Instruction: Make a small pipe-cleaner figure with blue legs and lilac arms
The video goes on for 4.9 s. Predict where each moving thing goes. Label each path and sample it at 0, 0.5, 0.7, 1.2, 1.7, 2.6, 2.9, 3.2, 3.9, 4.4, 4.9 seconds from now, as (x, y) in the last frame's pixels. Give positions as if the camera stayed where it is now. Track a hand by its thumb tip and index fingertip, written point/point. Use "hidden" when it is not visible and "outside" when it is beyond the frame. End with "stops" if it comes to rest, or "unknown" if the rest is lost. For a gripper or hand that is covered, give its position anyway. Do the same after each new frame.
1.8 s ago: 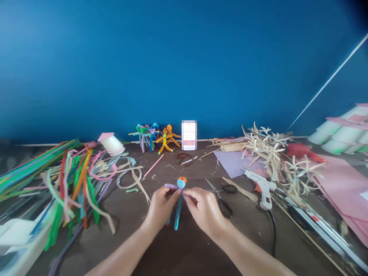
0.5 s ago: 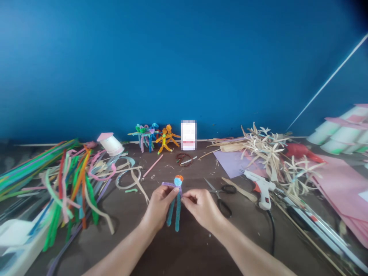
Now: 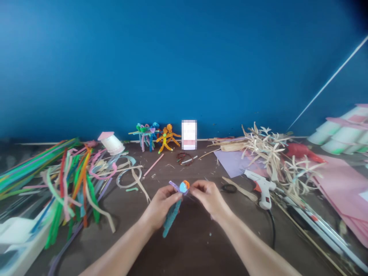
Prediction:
blue and lilac pipe-cleaner figure: (180, 196) (179, 192) (179, 193) (177, 194) (177, 192) (176, 189) stops
white hot glue gun: (263, 186) (263, 186) (263, 186) (263, 186) (263, 186) (263, 186) (263, 186) (263, 186) (250, 181) (206, 191) (201, 193)
left hand: (183, 193)/(183, 194) (180, 188)/(180, 191) (181, 189)/(179, 192) (179, 190)/(178, 192) (179, 187)/(179, 190) (176, 186)/(177, 188) stops
right hand: (189, 188)/(189, 195) (184, 197)/(184, 211) (183, 201)/(187, 213) (189, 191)/(188, 201) (185, 199)/(184, 195) (202, 177)/(199, 179) (234, 184)/(233, 185) (223, 200)/(220, 192) (246, 195)/(249, 190) (212, 206)/(213, 197) (208, 206)/(210, 201)

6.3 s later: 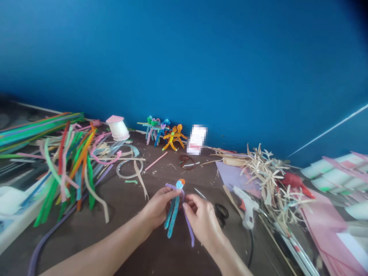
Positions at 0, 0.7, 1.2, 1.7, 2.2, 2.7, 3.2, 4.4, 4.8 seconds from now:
blue and lilac pipe-cleaner figure: (178, 195) (180, 197) (182, 199) (180, 197) (180, 199) (181, 201) (183, 202) (183, 201) (184, 205)
left hand: (182, 190)/(181, 193) (183, 192)/(185, 195) (186, 194)/(187, 199) (182, 191)/(183, 195) (183, 192)/(182, 198) (185, 194)/(184, 200) (187, 197)/(188, 198) (186, 196)/(186, 198) (187, 201)/(188, 203)
right hand: (187, 204)/(183, 200) (186, 197)/(185, 204) (187, 197)/(188, 206) (185, 204)/(180, 202) (189, 203)/(185, 198) (191, 201)/(187, 201) (191, 199)/(191, 203) (194, 199)/(190, 197) (191, 200)/(190, 206)

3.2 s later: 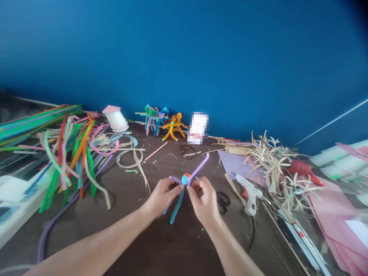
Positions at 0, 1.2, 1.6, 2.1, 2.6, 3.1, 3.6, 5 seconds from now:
left hand: (186, 185)/(187, 186) (185, 184)/(185, 185) (185, 188)/(186, 191) (186, 185)/(187, 191) (184, 181)/(183, 186) (186, 184)/(185, 187) (184, 185)/(183, 188) (179, 179)/(180, 179)
right hand: (191, 187)/(191, 191) (193, 187)/(189, 185) (190, 187)/(190, 193) (188, 184)/(189, 192) (192, 191)/(187, 185) (191, 188)/(188, 190) (190, 193)/(185, 190) (212, 180)/(208, 176)

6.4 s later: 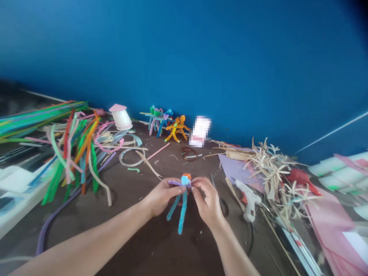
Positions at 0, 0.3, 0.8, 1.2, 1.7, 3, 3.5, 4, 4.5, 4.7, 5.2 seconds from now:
right hand: (195, 188)/(191, 189) (193, 189)/(191, 190) (194, 189)/(191, 190) (193, 190)/(191, 194) (191, 188)/(190, 196) (192, 187)/(193, 195) (189, 194)/(187, 187) (189, 191)/(190, 197) (195, 189)/(194, 195) (195, 193)/(192, 189) (193, 191)/(189, 189)

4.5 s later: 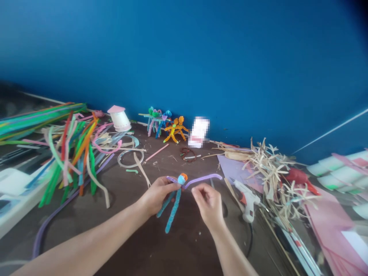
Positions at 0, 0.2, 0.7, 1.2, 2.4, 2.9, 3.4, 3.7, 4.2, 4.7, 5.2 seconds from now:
blue and lilac pipe-cleaner figure: (179, 189) (178, 188) (179, 189) (180, 191) (178, 187) (178, 186) (181, 191) (187, 186) (190, 189) (191, 189) (184, 185)
left hand: (183, 185)/(182, 187) (181, 183)/(181, 186) (182, 183)/(182, 184) (183, 184)/(182, 186) (181, 182)/(180, 183) (181, 181)/(179, 183) (183, 187)/(184, 187) (188, 192)/(188, 197) (190, 196)/(185, 204) (182, 178)/(194, 202) (189, 190)/(187, 193)
right hand: (193, 189)/(192, 196) (193, 193)/(191, 190) (191, 192)/(187, 190) (186, 198)/(182, 202) (182, 197)/(180, 206) (188, 192)/(188, 195) (189, 190)/(189, 194) (194, 185)/(195, 191) (190, 190)/(190, 193) (191, 187)/(193, 193) (192, 187)/(191, 187)

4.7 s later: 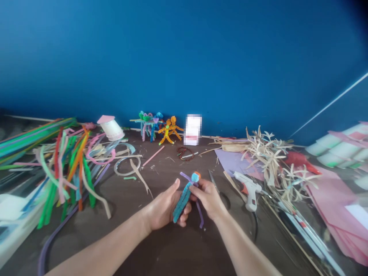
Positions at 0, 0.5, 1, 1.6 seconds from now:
blue and lilac pipe-cleaner figure: (190, 187) (183, 184) (178, 189) (175, 189)
left hand: (179, 178)/(194, 200) (187, 189)/(187, 192) (184, 185)/(186, 190) (182, 183)/(181, 190)
right hand: (189, 186)/(192, 192) (190, 186)/(190, 185) (189, 185)/(188, 193) (185, 195)/(183, 186)

